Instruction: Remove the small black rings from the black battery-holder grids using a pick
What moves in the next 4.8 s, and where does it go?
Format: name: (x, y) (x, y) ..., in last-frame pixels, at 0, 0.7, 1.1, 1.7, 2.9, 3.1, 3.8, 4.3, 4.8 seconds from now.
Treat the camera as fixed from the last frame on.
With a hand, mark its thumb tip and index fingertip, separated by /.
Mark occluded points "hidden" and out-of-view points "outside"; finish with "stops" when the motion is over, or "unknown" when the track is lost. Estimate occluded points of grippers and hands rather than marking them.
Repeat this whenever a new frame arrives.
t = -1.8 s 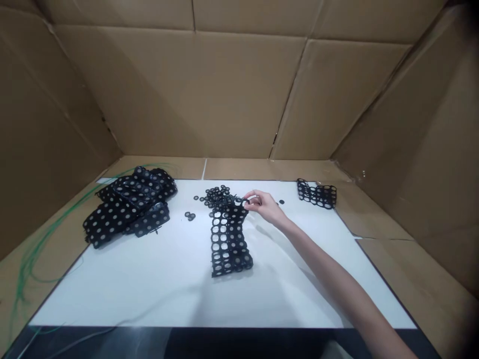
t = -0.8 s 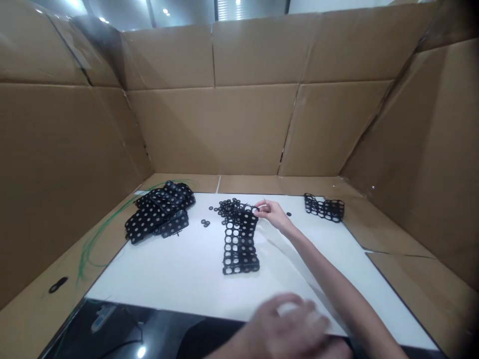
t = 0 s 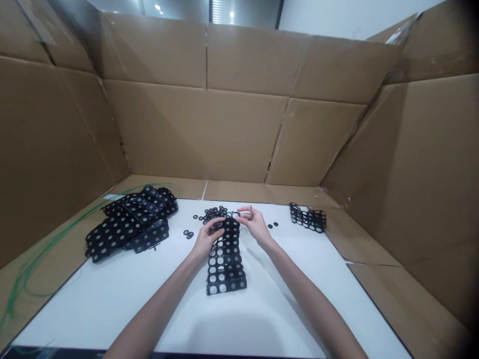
slim metal pick: (251, 211) (250, 213) (257, 217) (243, 221) (239, 227) (238, 228) (246, 218) stops
left hand: (225, 230)/(227, 220) (232, 237)/(231, 225) (230, 235)/(228, 221) (231, 243)/(233, 228) (232, 243)/(234, 229) (231, 243)/(234, 232) (231, 239)/(227, 229) (228, 237)/(228, 226) (233, 239)/(232, 225)
right hand: (235, 216)/(239, 211) (236, 219)/(238, 212) (250, 208)/(241, 209) (234, 228)/(235, 228) (232, 231)/(232, 233) (231, 232)/(230, 235) (239, 221)/(238, 224) (240, 219)/(240, 223) (236, 223)/(237, 227)

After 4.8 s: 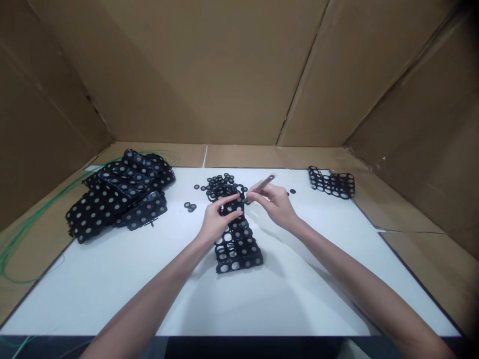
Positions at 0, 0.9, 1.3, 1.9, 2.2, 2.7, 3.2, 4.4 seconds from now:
slim metal pick: (259, 188) (252, 195) (246, 199) (264, 182) (261, 183) (262, 185) (258, 189) (251, 197)
left hand: (243, 212)/(240, 195) (244, 215)/(244, 198) (243, 215)/(243, 200) (239, 211)/(230, 186) (236, 218)/(237, 203) (231, 204)/(226, 191) (242, 212)/(239, 201) (241, 215)/(242, 201)
right hand: (248, 193)/(248, 198) (242, 200)/(242, 203) (239, 204)/(239, 208) (255, 183)/(255, 186) (252, 186)/(252, 188) (252, 188)/(250, 190) (248, 194)/(246, 198) (242, 202)/(241, 206)

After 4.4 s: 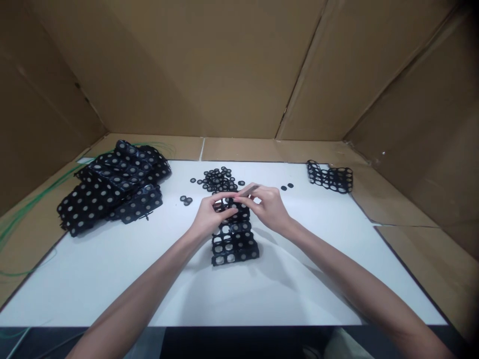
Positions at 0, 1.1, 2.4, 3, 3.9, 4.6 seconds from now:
slim metal pick: (248, 190) (262, 179) (255, 182) (252, 189) (264, 175) (252, 184)
left hand: (238, 208)/(239, 195) (236, 202)/(233, 196) (239, 209)/(240, 189) (239, 211)/(241, 191) (228, 211)/(231, 190) (232, 208)/(236, 198)
right hand: (238, 195)/(237, 199) (249, 184)/(248, 188) (243, 190)/(242, 194) (238, 197)/(235, 200) (252, 179)/(250, 182) (241, 189)/(240, 192)

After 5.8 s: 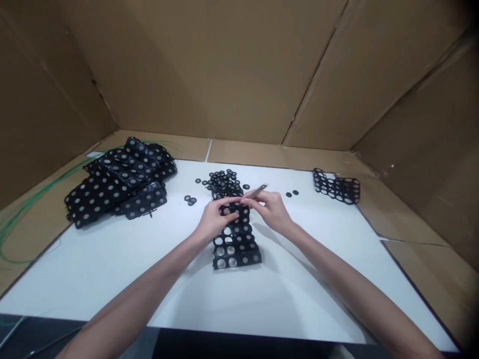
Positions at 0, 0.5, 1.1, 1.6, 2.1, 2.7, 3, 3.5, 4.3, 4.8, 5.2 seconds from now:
black perforated ring grid: (236, 234) (236, 236) (234, 229) (234, 229) (234, 225) (235, 225) (235, 226) (234, 225) (234, 222) (241, 218) (242, 226)
slim metal pick: (254, 193) (250, 199) (266, 185) (263, 188) (261, 191) (260, 190) (258, 192) (254, 198) (273, 181) (282, 173) (268, 187)
left hand: (239, 214)/(243, 199) (240, 215)/(245, 201) (239, 208)/(231, 198) (239, 207)/(239, 193) (243, 212)/(243, 197) (243, 212)/(246, 199) (245, 215)/(248, 200) (244, 214)/(247, 200) (235, 206)/(233, 200) (232, 211)/(230, 171) (234, 201)/(241, 195)
right hand: (243, 200)/(241, 202) (239, 204)/(239, 208) (252, 192)/(249, 195) (251, 193)/(247, 197) (247, 197)/(243, 201) (247, 197)/(245, 201) (247, 199)/(244, 202) (241, 203)/(241, 206) (260, 184)/(257, 187) (270, 174)/(265, 177) (250, 191)/(257, 198)

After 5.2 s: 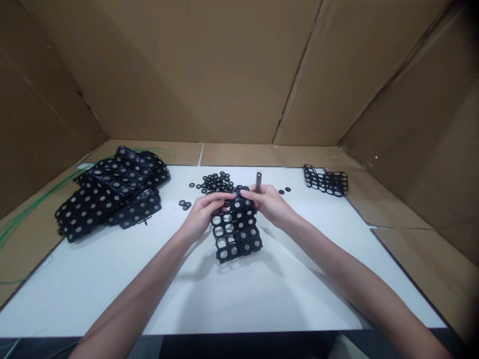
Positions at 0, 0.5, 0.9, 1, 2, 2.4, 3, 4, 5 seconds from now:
black perforated ring grid: (237, 226) (232, 223) (231, 227) (232, 228) (234, 231) (234, 231) (233, 225) (226, 223) (228, 227)
slim metal pick: (258, 186) (267, 181) (251, 188) (250, 188) (247, 194) (243, 198) (252, 189) (260, 180) (247, 193)
left hand: (227, 202)/(233, 196) (235, 209)/(232, 196) (236, 212)/(234, 196) (237, 213)/(236, 197) (240, 217)/(239, 201) (239, 216)/(238, 199) (232, 209)/(234, 198) (235, 211)/(230, 191) (238, 218)/(240, 198)
right hand: (241, 192)/(250, 198) (257, 177)/(252, 175) (245, 192)/(240, 190) (244, 193)/(240, 193) (240, 200)/(234, 201) (235, 203)/(233, 207) (242, 189)/(244, 202) (253, 183)/(241, 181) (238, 200)/(234, 203)

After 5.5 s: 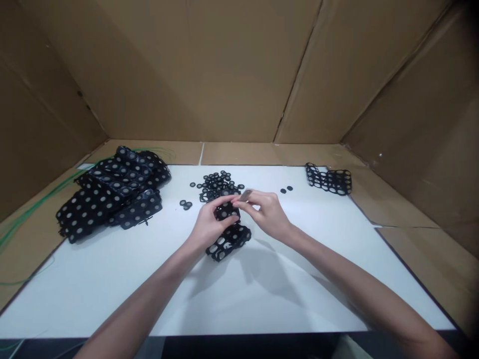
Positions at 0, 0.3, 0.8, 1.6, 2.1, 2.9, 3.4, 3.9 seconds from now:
slim metal pick: (244, 196) (287, 168) (261, 190) (272, 178) (252, 188) (247, 196) (258, 186) (256, 190)
left hand: (238, 217)/(238, 196) (234, 216)/(233, 186) (239, 217)/(239, 192) (237, 210)/(237, 197) (237, 212)/(236, 196) (237, 214)/(239, 198) (234, 210)/(233, 193) (233, 211)/(237, 199)
right hand: (237, 201)/(233, 206) (275, 169)/(265, 171) (241, 192)/(250, 198) (267, 173)/(254, 175) (246, 193)/(244, 192) (241, 200)/(236, 204) (254, 188)/(248, 190) (241, 195)/(242, 197)

